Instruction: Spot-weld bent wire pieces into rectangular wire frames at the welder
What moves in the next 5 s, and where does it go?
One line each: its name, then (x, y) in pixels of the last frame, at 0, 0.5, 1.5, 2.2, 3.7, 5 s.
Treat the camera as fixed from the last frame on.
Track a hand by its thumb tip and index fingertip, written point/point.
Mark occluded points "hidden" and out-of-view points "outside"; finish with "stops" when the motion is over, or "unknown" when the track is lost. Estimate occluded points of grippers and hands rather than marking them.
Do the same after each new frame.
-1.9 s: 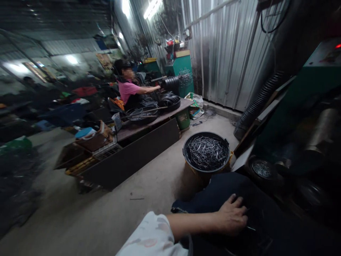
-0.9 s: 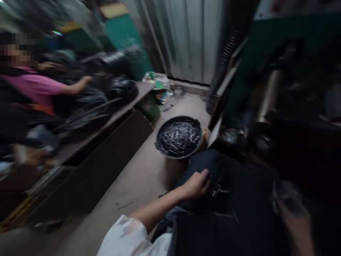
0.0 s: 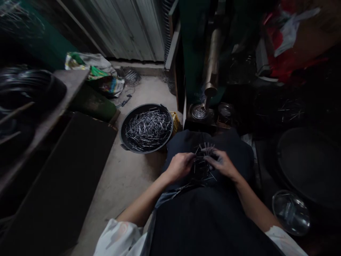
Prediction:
bunch of short straight wires: (209, 151) (214, 162) (220, 153) (215, 144) (216, 137) (215, 129)
U-shaped bent wire piece: (197, 155) (200, 163) (202, 138) (203, 129) (202, 124) (201, 118)
left hand: (194, 159)/(196, 161) (203, 171)/(202, 174) (196, 144)/(197, 143) (201, 136)/(201, 131) (201, 132)/(201, 126) (200, 124)/(199, 119)
right hand: (207, 157)/(204, 153) (206, 164)/(204, 164) (210, 152)/(208, 142) (206, 144)/(204, 132) (207, 138)/(204, 127) (205, 131)/(203, 121)

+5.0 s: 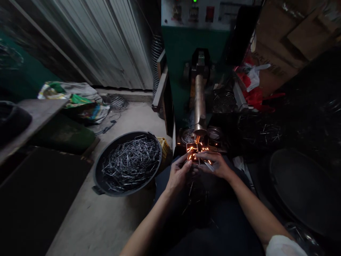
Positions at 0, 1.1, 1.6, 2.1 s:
bunch of short straight wires: (209, 166) (211, 145) (231, 161) (227, 163)
U-shaped bent wire piece: (192, 152) (190, 134) (179, 150) hidden
left hand: (192, 161)/(191, 152) (193, 138)/(191, 133) (177, 155)/(176, 148) (168, 179)/(163, 177)
right hand: (199, 168)/(195, 156) (201, 143)/(199, 143) (221, 163)/(220, 159) (217, 167)/(222, 165)

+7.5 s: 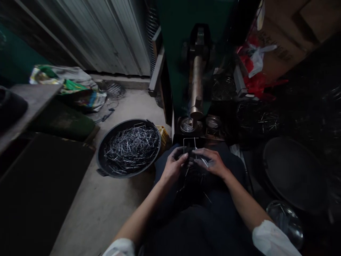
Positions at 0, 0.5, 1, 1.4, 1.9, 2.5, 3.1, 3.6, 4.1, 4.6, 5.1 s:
bunch of short straight wires: (203, 162) (205, 161) (205, 160) (204, 160) (204, 156) (202, 150) (207, 134) (206, 131) (223, 165) (226, 164) (231, 169)
U-shaped bent wire piece: (190, 147) (190, 146) (191, 147) (191, 147) (191, 144) (192, 139) (189, 126) (189, 123) (139, 127) stops
left hand: (189, 154)/(186, 149) (191, 154)/(188, 148) (192, 153)/(188, 148) (191, 153)/(188, 148) (191, 150)/(188, 145) (189, 144)/(186, 139) (189, 126)/(186, 126) (188, 123)/(184, 123) (152, 142)/(144, 140) (201, 163)/(200, 163) (174, 171)/(174, 171)
right hand: (196, 162)/(193, 153) (197, 162)/(194, 152) (197, 161)/(194, 152) (197, 160)/(194, 151) (196, 157)/(193, 148) (195, 151)/(192, 143) (197, 132)/(198, 134) (197, 130)/(198, 129) (219, 169)/(220, 170) (221, 166)/(223, 168) (226, 171)/(228, 171)

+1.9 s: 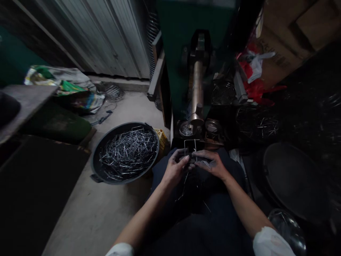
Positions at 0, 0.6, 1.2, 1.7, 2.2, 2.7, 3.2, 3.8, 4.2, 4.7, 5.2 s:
bunch of short straight wires: (204, 164) (203, 158) (208, 140) (207, 137) (223, 172) (227, 172) (232, 177) (207, 172) (207, 169) (206, 166) (203, 161)
U-shaped bent wire piece: (190, 149) (191, 143) (189, 130) (189, 127) (138, 131) stops
U-shaped bent wire piece: hidden hidden hidden hidden hidden hidden (182, 173) (192, 156) (192, 153) (191, 151) (190, 147)
left hand: (191, 157)/(187, 151) (189, 151)/(186, 145) (189, 132)/(186, 131) (188, 129)/(184, 129) (150, 148)/(142, 145) (201, 169)/(199, 170) (173, 178)/(172, 179) (190, 164)/(187, 164) (191, 161)/(189, 160) (191, 159)/(188, 158) (189, 155)/(186, 154)
right hand: (196, 164)/(193, 155) (195, 159)/(192, 150) (197, 139)/(198, 140) (198, 136)/(198, 135) (219, 176)/(221, 177) (222, 173)/(224, 176) (227, 179)/(229, 179) (198, 173)/(195, 159) (198, 170)/(195, 157) (197, 167)/(195, 154) (196, 163)/(193, 152)

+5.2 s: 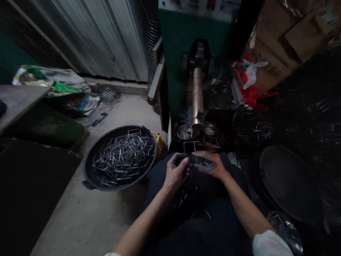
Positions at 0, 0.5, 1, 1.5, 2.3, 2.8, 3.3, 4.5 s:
bunch of short straight wires: (203, 165) (203, 160) (206, 147) (206, 139) (225, 158) (223, 159) (208, 174) (204, 165)
U-shaped bent wire piece: (190, 151) (189, 148) (188, 139) (187, 129) hidden hidden hidden hidden
U-shaped bent wire piece: hidden hidden hidden hidden hidden (186, 164) (193, 158) (189, 149)
left hand: (189, 159)/(186, 158) (187, 155)/(185, 154) (187, 141)/(184, 142) (187, 131)/(184, 133) (187, 175)/(187, 174) (182, 172)/(181, 175) (192, 166)/(191, 164) (189, 157)/(186, 156)
right hand: (196, 167)/(193, 155) (195, 163)/(192, 151) (196, 147)/(199, 148) (197, 137)/(197, 140) (221, 159)/(226, 158) (220, 162)/(221, 162) (199, 174)/(195, 164) (196, 165)/(192, 158)

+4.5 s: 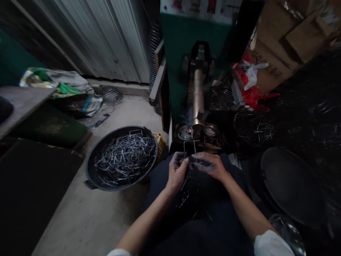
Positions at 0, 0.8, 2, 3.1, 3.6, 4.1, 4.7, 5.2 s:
bunch of short straight wires: (205, 166) (207, 146) (228, 162) (206, 178) (204, 171) (202, 167) (201, 166) (201, 163)
U-shaped bent wire piece: (190, 149) (188, 136) hidden hidden hidden hidden hidden hidden
U-shaped bent wire piece: hidden hidden hidden (194, 162) (192, 157) (190, 152) (189, 150) (189, 149)
left hand: (189, 158)/(186, 157) (189, 141)/(186, 141) (178, 168)/(175, 166) (191, 167)/(186, 170) (191, 165)/(186, 169) (190, 161)/(185, 164) (190, 159)/(185, 163) (189, 156)/(185, 161)
right hand: (196, 166)/(192, 158) (196, 147)/(199, 148) (224, 160)/(224, 158) (197, 180)/(196, 167) (196, 174)/(194, 162) (194, 169)/(192, 158) (194, 167)/(192, 156) (193, 165)/(191, 153)

